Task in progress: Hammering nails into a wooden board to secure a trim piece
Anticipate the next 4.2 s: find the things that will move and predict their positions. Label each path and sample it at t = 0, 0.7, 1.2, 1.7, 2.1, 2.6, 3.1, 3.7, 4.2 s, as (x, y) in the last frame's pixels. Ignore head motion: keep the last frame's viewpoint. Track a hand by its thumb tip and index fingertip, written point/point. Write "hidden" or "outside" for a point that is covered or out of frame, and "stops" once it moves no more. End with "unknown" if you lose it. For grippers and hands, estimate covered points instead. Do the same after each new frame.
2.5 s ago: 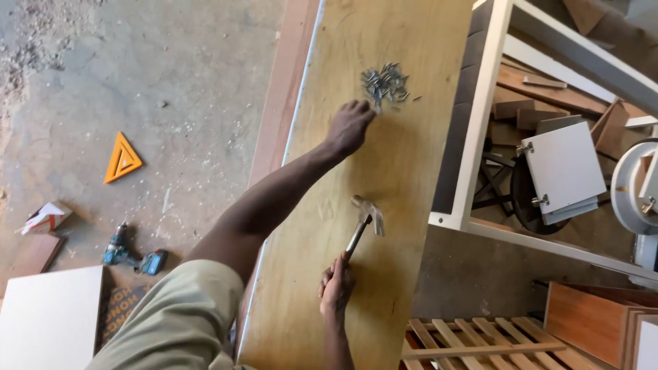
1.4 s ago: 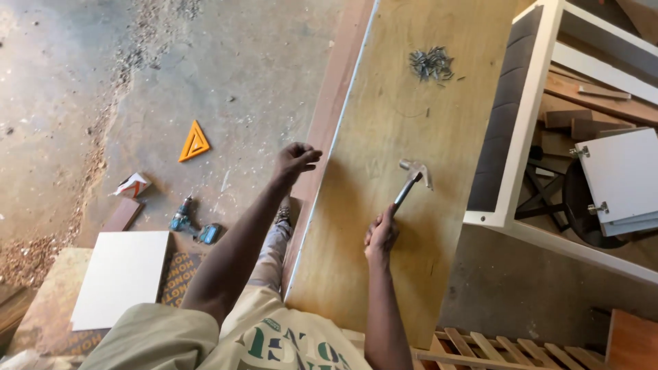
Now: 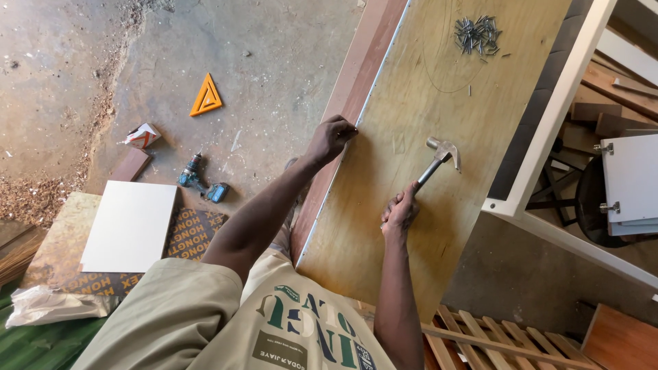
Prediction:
claw hammer: (432, 168) (374, 151) (372, 155) (386, 143) (432, 178) (392, 153) (362, 158) (359, 159) (418, 209)
left hand: (355, 133)/(356, 131) (351, 135)/(355, 132) (352, 138)/(356, 134) (348, 143)/(350, 137) (348, 146)/(349, 137) (348, 146)/(350, 139) (349, 144)/(349, 137) (343, 157)/(344, 148) (364, 156)/(371, 152)
right hand: (417, 181)/(397, 198) (371, 179)/(364, 204) (372, 183)/(365, 208) (379, 176)/(366, 203) (402, 199)/(399, 218) (381, 185)/(365, 205) (365, 181)/(358, 203) (366, 180)/(360, 206) (398, 226)/(392, 245)

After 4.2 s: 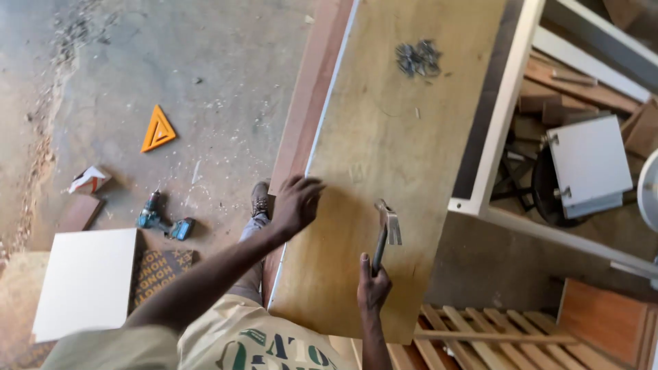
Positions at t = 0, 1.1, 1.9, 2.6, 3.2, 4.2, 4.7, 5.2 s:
claw hammer: (383, 234) (400, 272) (432, 292) (423, 292) (422, 293) (328, 230) (328, 223) (334, 221)
small metal nail: hidden (333, 206) (272, 299) (281, 257) (303, 194) (306, 188) (303, 193) (302, 191)
left hand: (321, 192)/(328, 187) (333, 207)/(334, 199) (272, 307)/(267, 309) (281, 261)/(280, 257) (304, 197)/(302, 196) (305, 191)/(304, 189) (303, 200)/(303, 199) (301, 199)/(303, 197)
right hand: (365, 255)/(362, 274) (388, 284)/(386, 291) (418, 311)/(414, 317) (413, 312)/(410, 320) (414, 313)/(411, 321) (322, 257)/(319, 279) (330, 252)/(319, 270) (329, 252)/(320, 271)

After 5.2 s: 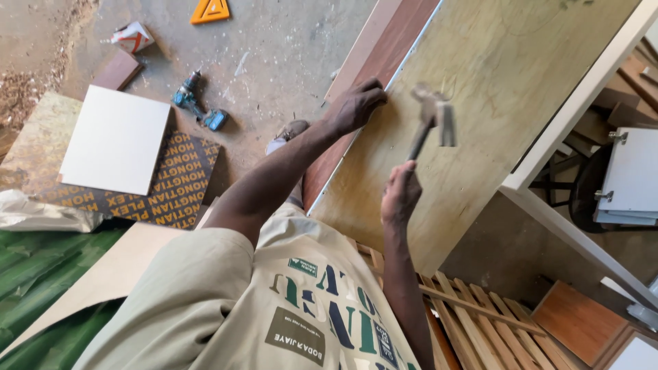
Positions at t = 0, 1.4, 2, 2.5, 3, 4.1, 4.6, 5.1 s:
claw hammer: (425, 129) (420, 140) (425, 185) (414, 184) (418, 182) (419, 188) (428, 205) (386, 223)
small metal nail: hidden hidden hidden hidden hidden outside (435, 109) (345, 243)
left hand: (384, 104)/(385, 104) (373, 117)/(379, 98) (452, 40)/(457, 31) outside (528, 1)/(535, 0) outside (372, 213)/(373, 213) (337, 244)/(340, 240)
right hand: (408, 161)/(388, 180) (403, 161)/(389, 181) (402, 195)/(386, 213) (399, 191)/(383, 207) (399, 192)/(382, 207) (403, 197)/(386, 212) (392, 213)/(382, 227) (348, 241)/(345, 249)

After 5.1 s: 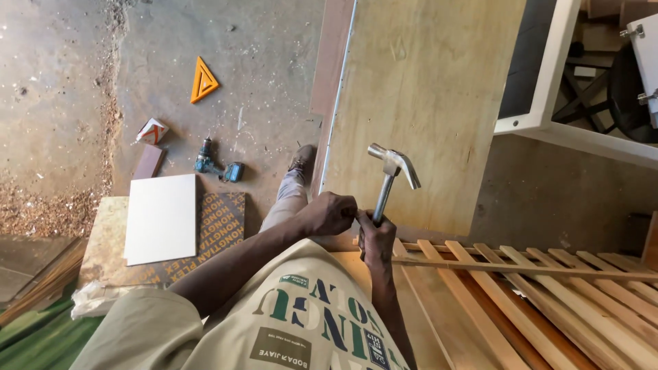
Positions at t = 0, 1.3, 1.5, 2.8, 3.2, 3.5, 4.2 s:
claw hammer: (388, 181) (373, 189) (366, 176) (350, 140) (351, 135) (354, 135) (357, 141)
small metal nail: (357, 214) (337, 119) (339, 117) (335, 123) (335, 123) hidden hidden
left hand: (350, 217)/(350, 212) (336, 122)/(339, 121) (338, 121)/(338, 122) (332, 132)/(333, 124) (332, 132)/(331, 121) (332, 142)/(333, 131) (326, 171)/(327, 159)
right hand: (358, 210)/(359, 219) (347, 216)/(349, 228) (356, 201)/(349, 218) (355, 163)/(353, 188) stops

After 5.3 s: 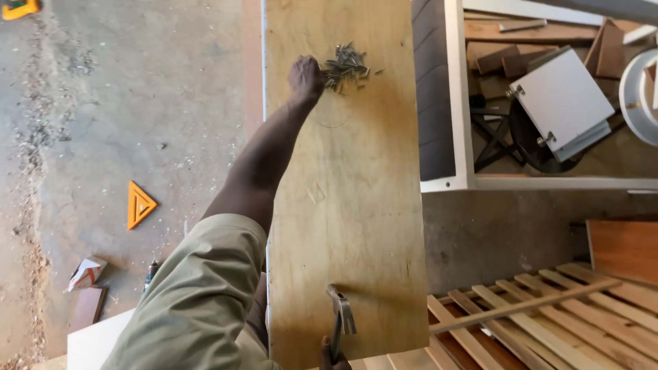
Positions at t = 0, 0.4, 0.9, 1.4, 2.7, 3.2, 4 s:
claw hammer: (338, 319) (341, 310) (342, 315) (324, 350) (293, 345) (303, 342) (302, 335)
small metal nail: hidden hidden (287, 269) (271, 307) (273, 304) (270, 314) hidden
left hand: (309, 76)/(314, 77) (321, 64)/(325, 62) (286, 260)/(284, 255) (273, 310)/(269, 305) (274, 310)/(273, 306) (271, 320)/(272, 318) (269, 323)/(266, 313)
right hand: (325, 320)/(320, 333) (327, 327)/(323, 343) (328, 335)/(326, 349) outside outside outside (306, 367)/outside

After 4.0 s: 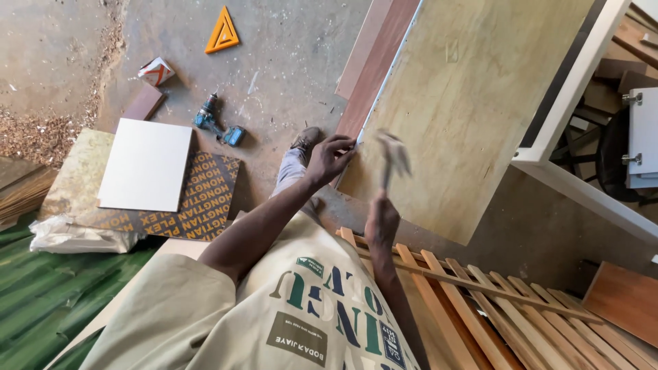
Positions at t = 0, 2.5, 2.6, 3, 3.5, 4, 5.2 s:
claw hammer: (389, 166) hidden (394, 168) (417, 161) (400, 206) (389, 210) (383, 179)
small metal nail: hidden hidden outside (399, 165) (360, 221) (358, 153) (362, 152)
left hand: (354, 150)/(355, 141) outside outside (393, 165)/(403, 156) (364, 220)/(361, 218) (358, 159)/(358, 156) (360, 155)/(360, 154)

